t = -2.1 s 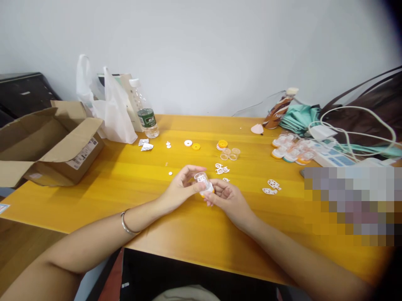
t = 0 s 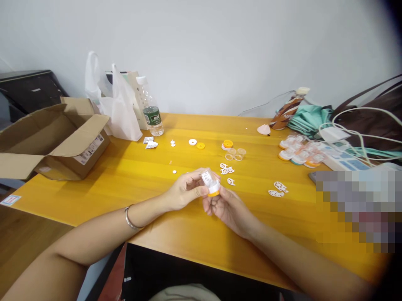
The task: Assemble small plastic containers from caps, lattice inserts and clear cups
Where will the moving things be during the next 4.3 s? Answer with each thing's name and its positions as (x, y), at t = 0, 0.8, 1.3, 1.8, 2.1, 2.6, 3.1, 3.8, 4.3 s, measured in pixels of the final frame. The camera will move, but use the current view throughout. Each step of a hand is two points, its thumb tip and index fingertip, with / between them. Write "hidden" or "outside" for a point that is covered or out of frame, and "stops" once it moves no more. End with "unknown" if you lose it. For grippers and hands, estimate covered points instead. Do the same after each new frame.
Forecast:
assembled clear container with orange cap: (212, 183) (237, 175) (278, 137) (282, 143) hidden hidden hidden hidden hidden
small white spindle gear: (173, 145) (173, 145) (173, 145) (173, 145) (173, 145) (173, 145) (173, 145) (205, 182) (204, 180)
left hand: (210, 189)/(219, 181) (214, 199)/(220, 172) (214, 253)/(235, 215) (214, 251)/(235, 214) (215, 248)/(233, 215) (180, 161)/(184, 160) (173, 150)/(177, 143) (206, 181)/(211, 184) (201, 148)/(204, 139)
right hand: (219, 186)/(208, 198) (242, 163)/(233, 174) (273, 134)/(278, 134) (271, 139)/(277, 129) (234, 182)/(229, 169) (231, 181)/(229, 169) stops

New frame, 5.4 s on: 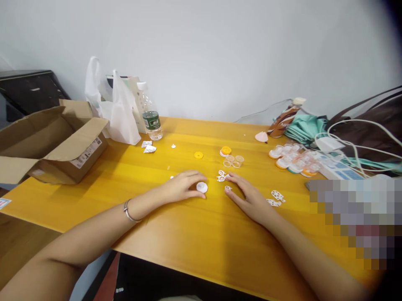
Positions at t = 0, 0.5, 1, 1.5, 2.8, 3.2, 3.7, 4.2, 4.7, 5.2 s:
left hand: (206, 194)/(209, 183) (166, 168)/(167, 168) (168, 167)/(168, 168) (200, 183)/(200, 183) (197, 192)/(205, 186) (197, 192)/(204, 188) (198, 196)/(203, 190) (190, 180)/(195, 176) (187, 183)/(189, 182) (192, 185)/(192, 183)
right hand: (228, 191)/(224, 179) (212, 197)/(205, 191) (212, 190)/(208, 185) (205, 194)/(203, 182) (207, 194)/(203, 186) (206, 193)/(203, 187) (207, 194)/(203, 192) (206, 194)/(202, 189) stops

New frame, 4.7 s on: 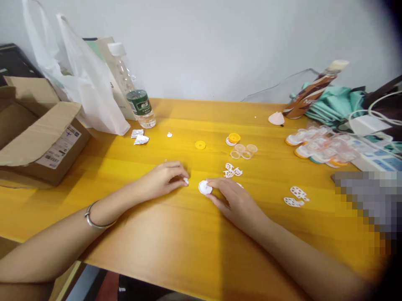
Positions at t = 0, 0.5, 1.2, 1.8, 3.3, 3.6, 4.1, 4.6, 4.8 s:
white plastic disc: (205, 187) (203, 189) (203, 192) (202, 191) (204, 194) (202, 197) stops
tiny white gear: (187, 181) (194, 185) (199, 189) hidden hidden hidden hidden hidden hidden
left hand: (187, 183)/(189, 181) (193, 186)/(192, 184) (195, 198)/(193, 196) (185, 190)/(186, 183) (184, 185)/(187, 179) (182, 186)/(182, 183) (183, 184)/(185, 182) (195, 201)/(193, 202) (194, 202)/(192, 203)
right hand: (210, 195)/(206, 188) (209, 196)/(205, 188) (208, 199)/(204, 192) (209, 197)/(204, 190) (209, 199)/(205, 193) (206, 207)/(205, 186) stops

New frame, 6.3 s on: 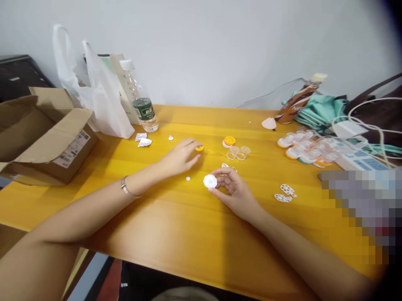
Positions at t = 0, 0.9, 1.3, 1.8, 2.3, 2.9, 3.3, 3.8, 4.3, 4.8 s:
white plastic disc: (210, 181) (210, 185) (208, 188) (207, 188) (206, 191) (205, 194) (206, 196) (206, 197) (206, 197) (205, 204)
orange cap: (230, 140) (208, 158) (196, 180) (199, 184) (202, 190) (201, 194) (201, 195) (202, 198) (200, 196) (201, 202)
left hand: (199, 156)/(204, 148) (203, 156)/(211, 147) (191, 181)/(198, 171) (197, 186)/(202, 178) (201, 197)/(208, 183) (202, 199)/(206, 188) (201, 201)/(208, 189) (199, 203)/(210, 193) (201, 203)/(208, 190) (198, 209)/(213, 198)
right hand: (211, 188)/(214, 175) (210, 193)/(215, 180) (207, 195)/(213, 182) (207, 195)/(212, 182) (204, 199)/(210, 185) (205, 200)/(208, 187) (205, 201)/(209, 187) (204, 202)/(210, 188) (205, 201)/(209, 189) (208, 202)/(211, 187)

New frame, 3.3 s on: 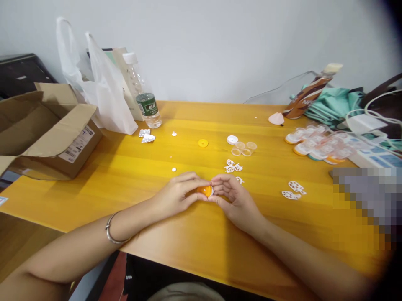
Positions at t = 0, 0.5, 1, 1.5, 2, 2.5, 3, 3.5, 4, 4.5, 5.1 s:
white plastic disc: (210, 191) (211, 193) (211, 193) (210, 199) (208, 206) hidden hidden hidden hidden hidden hidden
orange cap: (206, 191) (207, 193) (206, 192) (207, 197) (205, 201) (201, 196) (200, 194) (202, 195) stops
large white lattice insert: (296, 187) (296, 187) (296, 187) (296, 187) (296, 187) (296, 187) (296, 186) (247, 181) (228, 183) (214, 198) (214, 177)
small white lattice insert: (240, 180) (240, 180) (240, 180) (240, 180) (240, 180) (240, 180) (240, 180) (240, 180) (226, 187) (210, 195) (201, 176)
left hand: (206, 196)/(213, 184) (204, 198)/(215, 188) (206, 199)/(213, 185) (203, 204)/(218, 194) (203, 213)/(218, 200) (201, 202)/(210, 195) (203, 205)/(211, 191) (204, 210)/(211, 191) (208, 207)/(213, 182) (207, 198)/(218, 192) (201, 182)/(207, 172)
right hand: (210, 196)/(214, 183) (209, 198)/(215, 184) (210, 197)/(214, 185) (213, 197)/(216, 182) (213, 203)/(212, 186) (229, 175)/(233, 168) (282, 178)/(296, 179) (242, 181)/(246, 181) (225, 182)/(228, 183) (210, 191)/(208, 189) (216, 183)/(214, 173)

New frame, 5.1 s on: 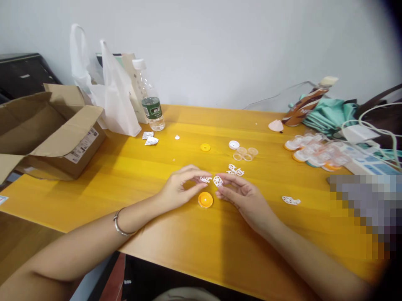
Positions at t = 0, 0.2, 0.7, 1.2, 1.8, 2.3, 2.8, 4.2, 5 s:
large white lattice insert: (218, 181) (214, 185) (213, 194) (213, 193) (213, 195) (214, 194) (216, 198) (223, 186) (217, 191)
small white lattice insert: (205, 180) (205, 181) (209, 193) (209, 192) (210, 194) (212, 193) (215, 197) (222, 187) (217, 192)
small white lattice insert: hidden hidden hidden hidden (234, 174) (234, 174) (234, 174) (207, 173) (212, 188)
left hand: (206, 185)/(212, 176) (205, 186)/(210, 176) (209, 196)/(218, 190) (213, 197)/(219, 192) (212, 195)/(210, 196) (209, 195)/(213, 191) (211, 193)/(207, 182) (203, 173)/(205, 169) (209, 188)/(218, 185)
right hand: (220, 187)/(218, 177) (220, 189)/(217, 177) (216, 198)/(219, 184) (216, 197)/(222, 185) (217, 201)/(218, 197) (220, 194)/(220, 196) (211, 210)/(210, 191) (219, 196)/(216, 179) (215, 199)/(211, 186)

